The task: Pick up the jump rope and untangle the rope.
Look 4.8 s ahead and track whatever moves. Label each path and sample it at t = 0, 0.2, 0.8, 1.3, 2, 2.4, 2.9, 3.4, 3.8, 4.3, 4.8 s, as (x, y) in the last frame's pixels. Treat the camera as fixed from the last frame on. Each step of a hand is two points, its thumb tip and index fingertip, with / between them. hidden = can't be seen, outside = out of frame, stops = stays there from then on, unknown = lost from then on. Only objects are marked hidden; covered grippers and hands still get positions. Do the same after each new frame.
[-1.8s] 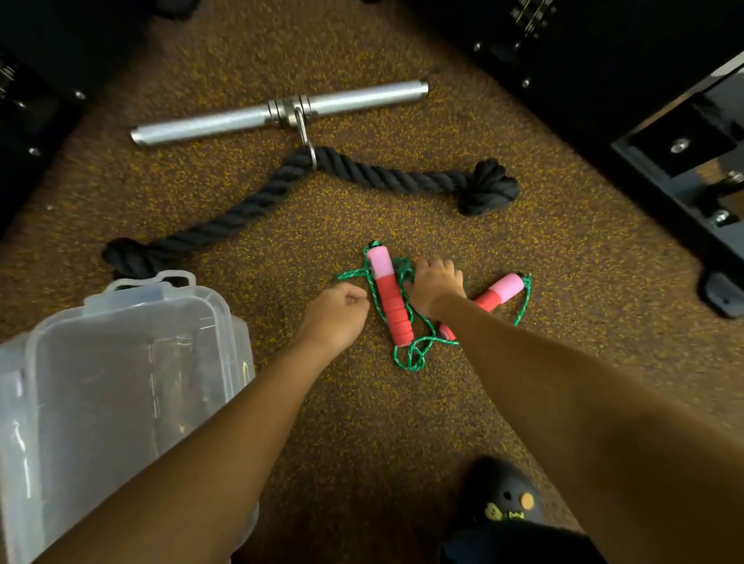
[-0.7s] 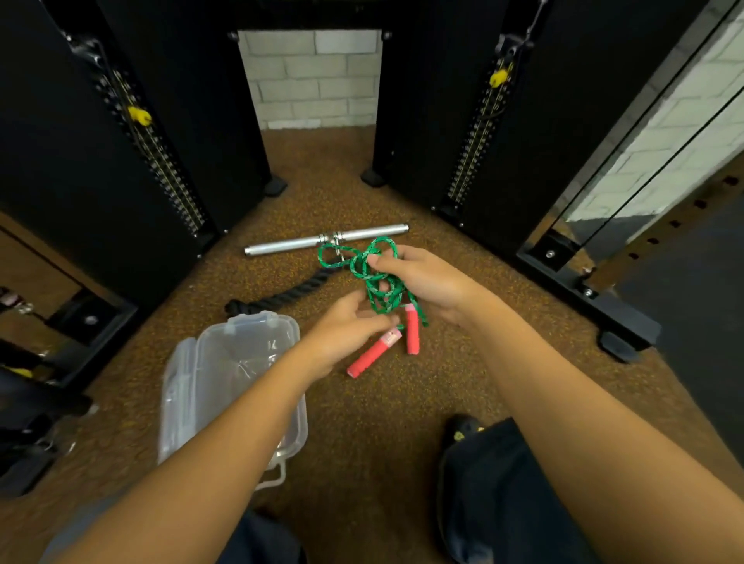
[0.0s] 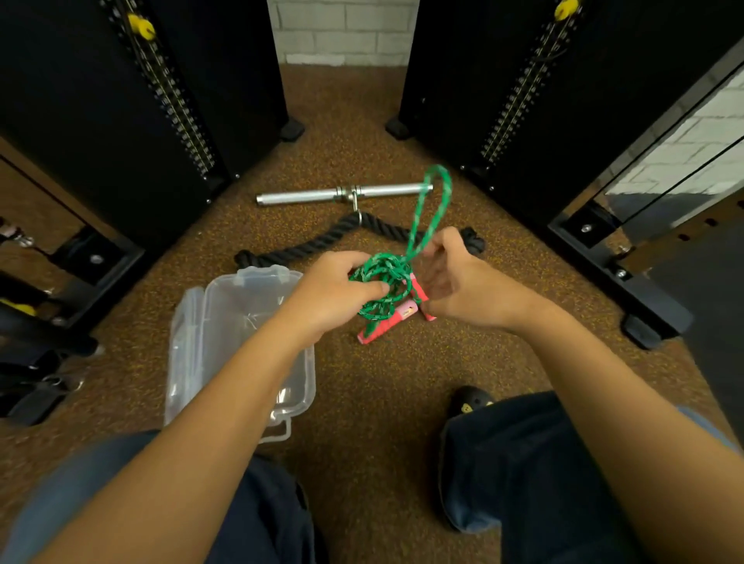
green jump rope with red and pink handles: (391, 283) (394, 290) (402, 274) (386, 303) (399, 280) (401, 284) (396, 255) (399, 271) (397, 278) (401, 308) (416, 290)
left hand: (389, 284)/(393, 271) (388, 278)/(396, 278) (339, 236)/(351, 229) (377, 269)/(383, 275) (396, 282)/(392, 274) (391, 280)/(395, 260) (335, 274)/(338, 269) (380, 235)/(402, 229) (384, 218)/(368, 203) (385, 246)/(381, 256) (383, 216)/(391, 237)
right hand: (415, 308)/(412, 257) (395, 304)/(378, 258) (440, 231)/(431, 240) (443, 209)/(438, 231) (426, 243)/(417, 200) (406, 237)/(405, 239) (524, 181)/(515, 192) (391, 282)/(390, 255) (418, 238)/(428, 248) (433, 215)/(431, 222) (456, 216)/(476, 181)

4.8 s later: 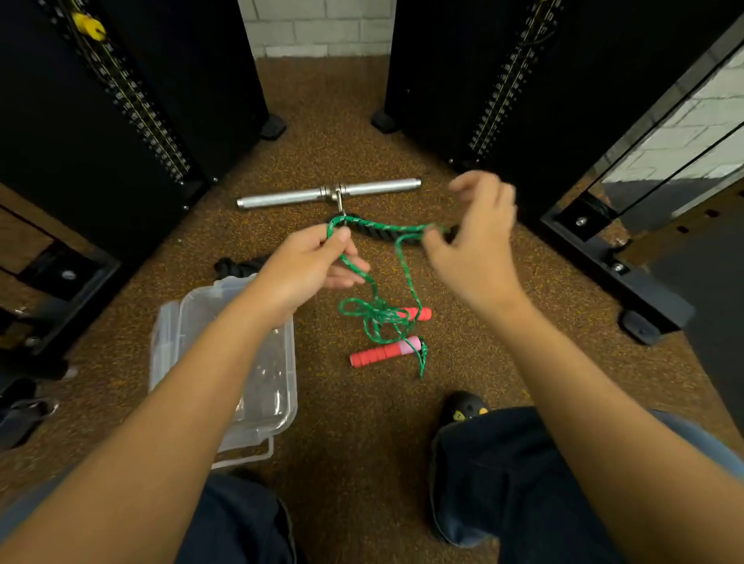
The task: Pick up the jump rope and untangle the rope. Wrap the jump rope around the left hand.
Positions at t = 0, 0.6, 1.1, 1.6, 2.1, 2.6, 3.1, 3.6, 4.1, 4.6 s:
green jump rope with red and pink handles: (381, 314) (350, 339) (357, 326) (371, 322) (374, 287) (372, 288) (421, 281) (403, 254) (401, 320) (399, 328)
left hand: (348, 229)/(357, 252) (395, 286)/(399, 277) (354, 280)/(366, 297) (351, 224)/(368, 238) (388, 326)/(383, 304) (292, 342)/(306, 287) (231, 301)/(245, 289) (299, 289)/(317, 262) (375, 293)/(358, 220) (400, 281)/(406, 295)
right hand: (428, 226)/(449, 188) (400, 204)/(386, 227) (419, 194)/(398, 209) (351, 312)/(349, 297) (385, 244)/(379, 252) (450, 231)/(449, 234) (477, 247)/(487, 232) (391, 274)/(385, 283) (385, 256)/(384, 270) (380, 261)/(393, 269)

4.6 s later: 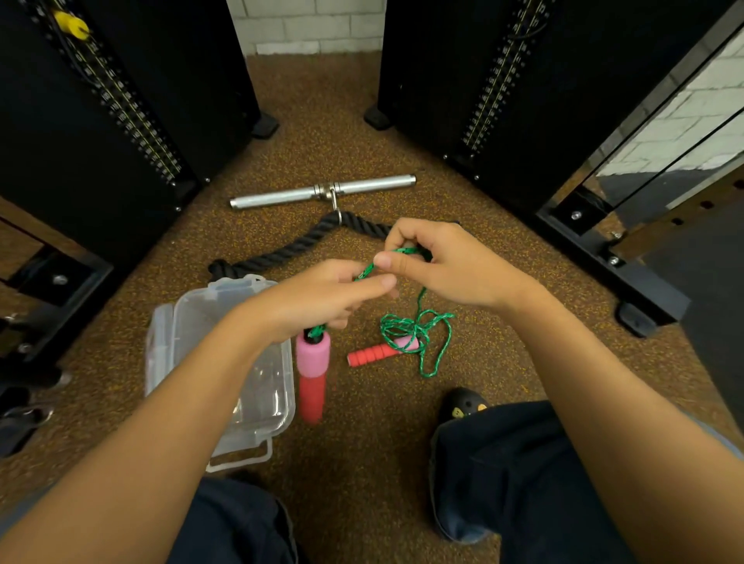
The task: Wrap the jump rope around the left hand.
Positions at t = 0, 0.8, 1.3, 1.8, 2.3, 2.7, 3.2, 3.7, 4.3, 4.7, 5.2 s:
green jump rope with red and pink handles: (395, 328) (390, 340) (396, 323) (384, 330) (375, 326) (339, 315) (377, 325) (397, 305) (337, 287) (364, 328) (361, 310)
left hand: (395, 280)/(401, 294) (388, 276)/(401, 338) (319, 188)/(371, 188) (369, 231)/(391, 228) (375, 241)/(411, 308) (275, 179)/(322, 169) (368, 231)/(359, 312) (356, 231)/(337, 278) (327, 203)/(349, 195) (399, 240)/(381, 293) (349, 213)/(367, 245)
right hand: (374, 260)/(388, 268) (377, 241)/(382, 255) (372, 267)/(385, 293) (340, 297)/(358, 303) (366, 254)/(403, 266) (342, 297)/(358, 305) (352, 274)/(364, 262) (372, 232)/(377, 247) (338, 298)/(345, 306) (371, 242)/(374, 229) (365, 306)/(364, 274)

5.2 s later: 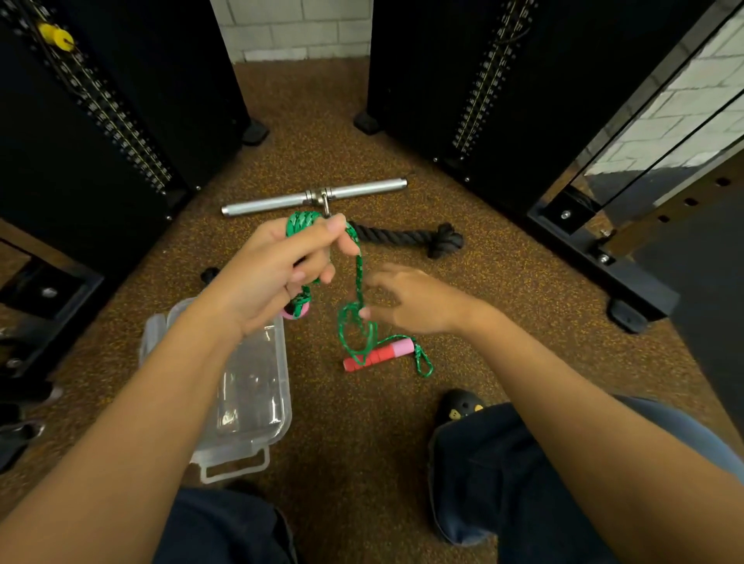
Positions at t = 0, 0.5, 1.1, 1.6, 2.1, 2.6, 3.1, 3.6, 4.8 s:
green jump rope with red and pink handles: (355, 316) (388, 305) (359, 312) (358, 284) (372, 266) (397, 247) (369, 275) (353, 284) (327, 330)
left hand: (339, 220)/(358, 252) (247, 170)/(280, 190) (374, 271)/(373, 261) (303, 212)/(302, 217) (266, 204)/(265, 213) (235, 210)/(241, 216) (252, 201)/(252, 211) (360, 251)/(363, 262) (342, 250)/(335, 271)
right hand: (359, 311)/(357, 279) (374, 292)/(380, 307) (365, 261)/(355, 254) (383, 297)/(387, 273) (442, 277)/(443, 254) (462, 199)/(450, 214) (406, 258)/(395, 245) (383, 237)/(363, 232) (368, 288)/(366, 237)

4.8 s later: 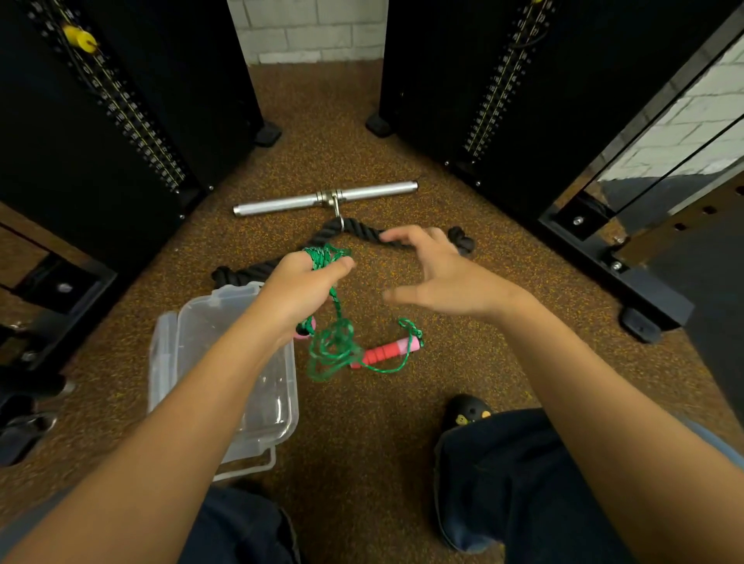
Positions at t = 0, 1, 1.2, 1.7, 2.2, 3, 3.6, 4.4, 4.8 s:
green jump rope with red and pink handles: (337, 331) (361, 310) (376, 317) (337, 283) (335, 293) (370, 334) (335, 314) (362, 287) (375, 311)
left hand: (354, 252)/(346, 273) (370, 274)/(362, 305) (388, 251)/(384, 297) (332, 217)/(339, 197) (295, 197)/(315, 177) (379, 239)/(362, 322) (319, 199)/(364, 204) (381, 243)/(365, 303) (387, 244)/(387, 321)
right hand: (379, 291)/(378, 239) (436, 186)/(409, 194) (403, 211)/(385, 232) (340, 310)/(369, 318) (359, 287)/(354, 310) (364, 270)/(383, 265) (345, 284)/(353, 313) (345, 298)/(364, 285) (374, 240)/(387, 241)

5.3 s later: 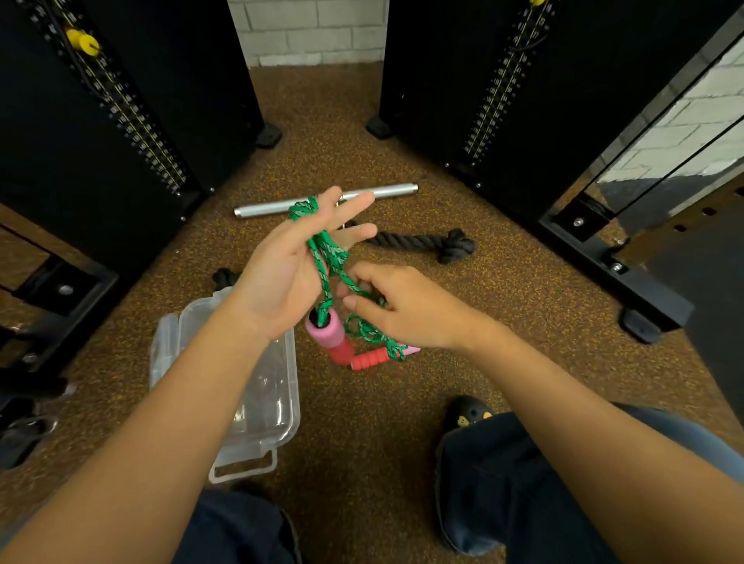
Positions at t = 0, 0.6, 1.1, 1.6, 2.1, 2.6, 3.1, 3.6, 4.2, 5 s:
green jump rope with red and pink handles: (337, 279) (364, 304) (330, 267) (347, 282) (364, 253) (356, 264) (353, 237) (343, 289) (348, 281) (371, 266)
left hand: (334, 209)/(358, 183) (371, 279)/(373, 280) (330, 227)/(345, 198) (315, 208)/(327, 184) (347, 258)/(337, 258) (344, 238)/(323, 262) (289, 211)/(297, 228) (336, 236)/(343, 258) (340, 235)/(351, 253) (351, 266)/(346, 273)
right hand: (342, 295)/(348, 300) (367, 272)/(368, 250) (350, 299)/(352, 260) (364, 287)/(352, 281) (405, 247)/(397, 237) (360, 252)/(365, 249) (458, 231)/(438, 224) (372, 257)/(360, 234) (362, 251)/(377, 270) (396, 228)/(410, 242)

